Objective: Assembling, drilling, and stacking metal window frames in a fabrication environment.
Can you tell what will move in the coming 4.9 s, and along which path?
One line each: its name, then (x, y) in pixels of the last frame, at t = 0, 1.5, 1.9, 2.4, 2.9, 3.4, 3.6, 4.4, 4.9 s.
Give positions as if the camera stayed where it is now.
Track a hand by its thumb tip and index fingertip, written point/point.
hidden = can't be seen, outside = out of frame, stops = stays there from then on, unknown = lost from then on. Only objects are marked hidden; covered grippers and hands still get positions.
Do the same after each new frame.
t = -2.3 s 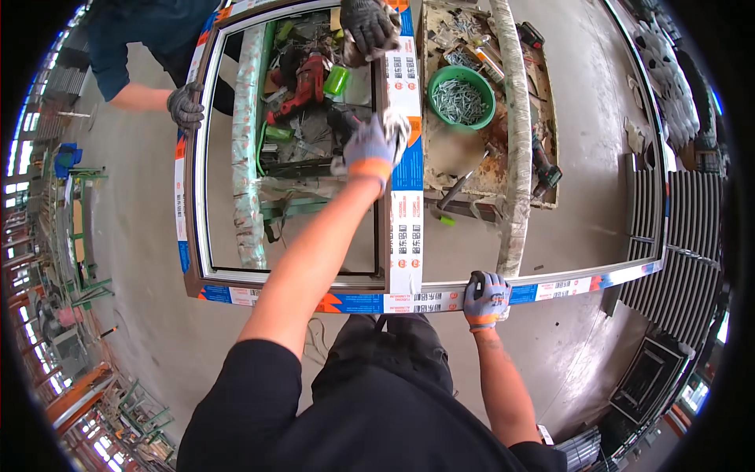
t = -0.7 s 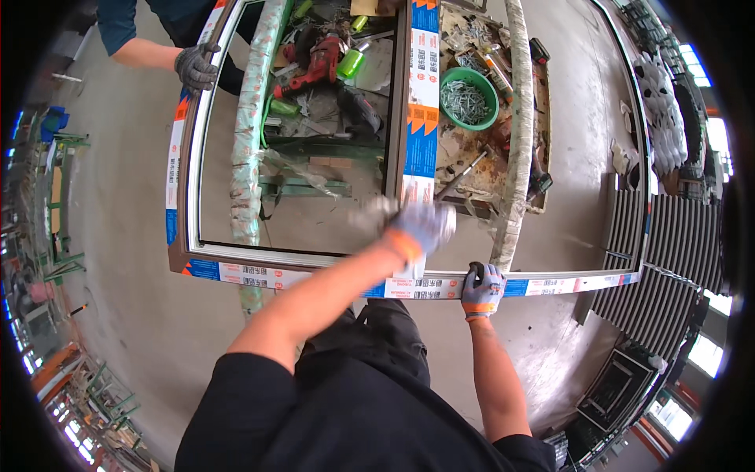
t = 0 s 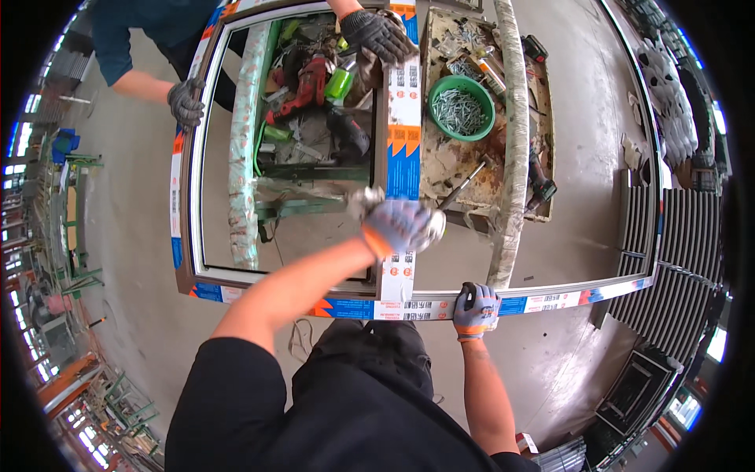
dirty white rag: (395, 212) (381, 280) (253, 274) (202, 273) (195, 275) (201, 268) (201, 269) (183, 204) (195, 255)
left hand: (424, 231)/(424, 205) (421, 297)/(416, 276) (283, 288)/(271, 277) (208, 277)/(192, 272) (196, 279)/(182, 270) (207, 274)/(193, 262) (207, 276)/(193, 264) (191, 190)/(184, 179) (207, 249)/(201, 237)
right hand: (465, 291)/(467, 286) (465, 284)/(467, 282) (481, 279)/(480, 279) (484, 277)/(484, 279) (481, 278)/(480, 278) (459, 264)/(464, 264) (452, 264)/(456, 268) (456, 269)/(458, 273) (462, 272)/(463, 277)

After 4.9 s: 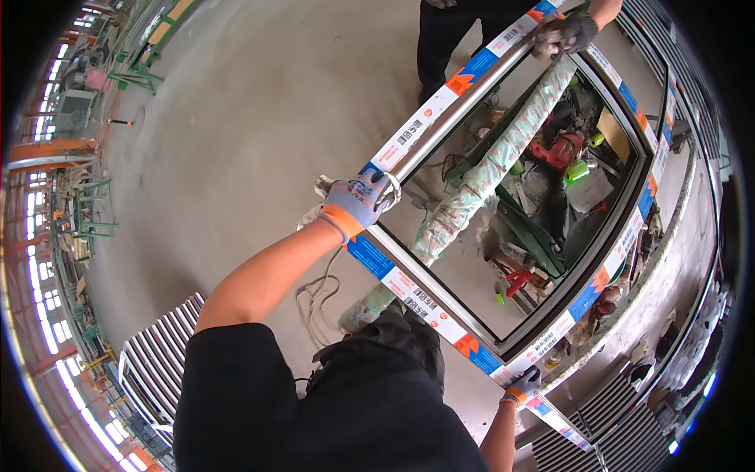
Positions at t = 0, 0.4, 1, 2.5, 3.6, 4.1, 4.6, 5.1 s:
dirty white rag: (360, 189) (409, 106) (425, 95) (433, 87) (342, 190) (382, 126) (381, 146) (361, 162)
left hand: (384, 199)/(382, 178) (449, 111)/(439, 94) (458, 109)/(455, 89) (461, 90)/(449, 73) (373, 193)/(367, 175) (413, 134)/(407, 117) (405, 166)/(403, 142) (391, 173)/(387, 152)

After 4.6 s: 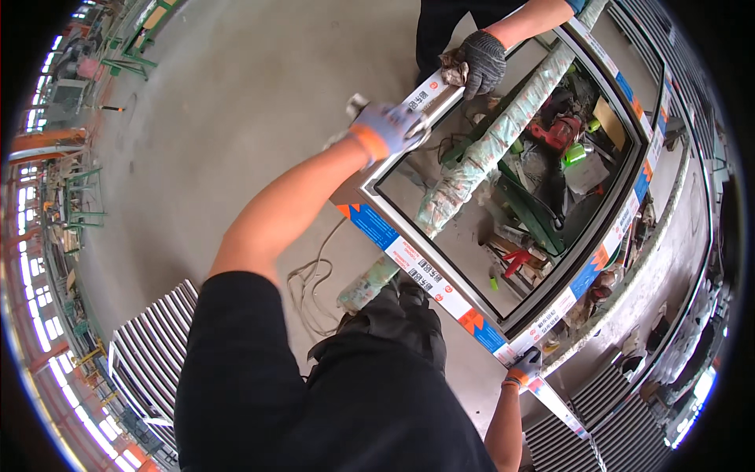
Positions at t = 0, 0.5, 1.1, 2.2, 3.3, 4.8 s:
dirty white rag: (387, 118) (368, 132) (342, 178) (497, 301) (568, 182) hidden
left hand: (411, 138)/(409, 116) (397, 144)/(392, 125) (367, 183)/(365, 165) (510, 347)/(513, 343) (570, 191)/(562, 176) (234, 279)/(234, 281)
right hand: (536, 349)/(530, 349) (533, 351)/(527, 353) (534, 350)/(529, 351) (524, 346)/(523, 346) (521, 345)/(520, 346) (506, 299)/(512, 298)

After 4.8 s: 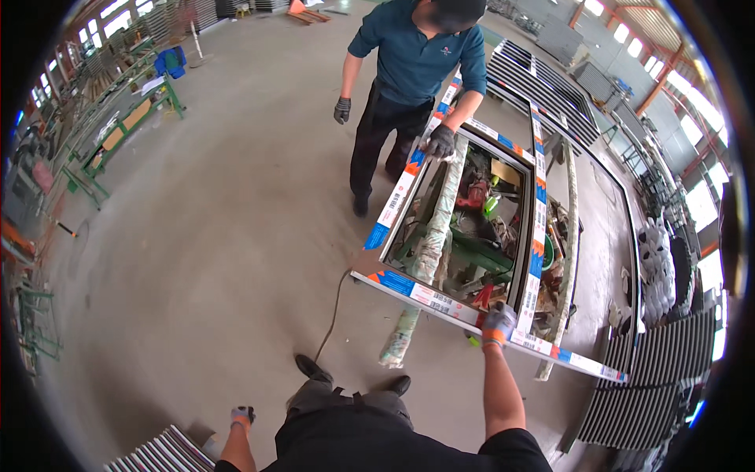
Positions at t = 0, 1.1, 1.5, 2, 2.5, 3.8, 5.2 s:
black corded drill: (495, 234) (495, 234) (495, 234) (495, 234) (495, 234) (509, 227) (360, 83)
left hand: (247, 402)/(247, 405) (218, 314)/(216, 314) (249, 223)/(247, 227) (321, 183)/(322, 180) (418, 201)/(429, 197) (414, 205)/(421, 201) (381, 55)/(392, 73)
right hand: (495, 309)/(498, 307) (462, 304)/(463, 307) (448, 306)/(457, 309) (419, 292)/(429, 295) (437, 283)/(444, 287) (502, 255)/(514, 259) (323, 91)/(363, 100)

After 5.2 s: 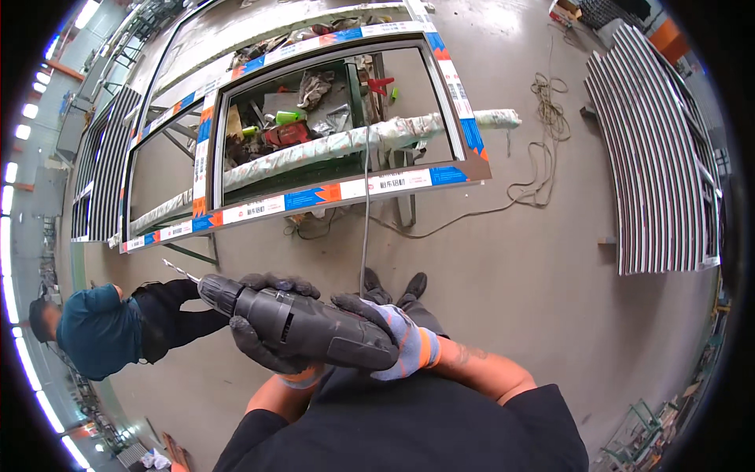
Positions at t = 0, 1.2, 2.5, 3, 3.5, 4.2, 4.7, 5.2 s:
black corded drill: (301, 326) (469, 304) (394, 264) (397, 263) (398, 262) (399, 253) (397, 254) (387, 261)
left hand: (237, 321)/(259, 275) (306, 253)/(297, 248) (480, 184)/(502, 176) (470, 174)/(492, 171) (468, 174)/(490, 171) (468, 176)/(491, 172) (460, 182)/(494, 177) (462, 175)/(491, 174)
right hand: (367, 366)/(341, 293) (459, 355)/(449, 306) (395, 298)/(416, 275) (406, 293)/(418, 269) (408, 292)/(421, 266) (407, 282)/(422, 256) stops

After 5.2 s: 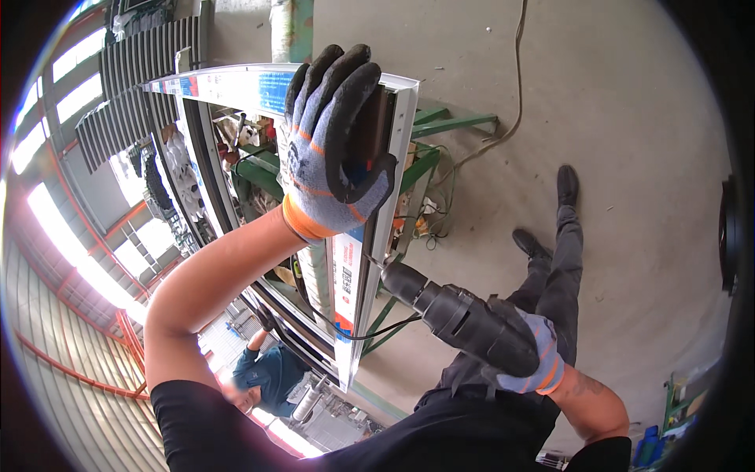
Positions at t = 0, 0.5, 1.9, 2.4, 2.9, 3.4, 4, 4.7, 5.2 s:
left hand: (373, 145)/(381, 69) (370, 148)/(377, 72) (368, 149)/(380, 75) (368, 147)/(380, 72) (370, 148)/(379, 73) (374, 138)/(379, 73) (385, 150)/(383, 71) (380, 151)/(384, 73) (371, 130)/(384, 70)
right hand: (485, 371)/(487, 313) (489, 363)/(484, 318) (488, 360)/(480, 322) (489, 358)/(479, 332) (485, 349)/(479, 317) (484, 351)/(478, 314) (489, 344)/(473, 317) (488, 352)/(487, 301) (492, 350)/(484, 299)

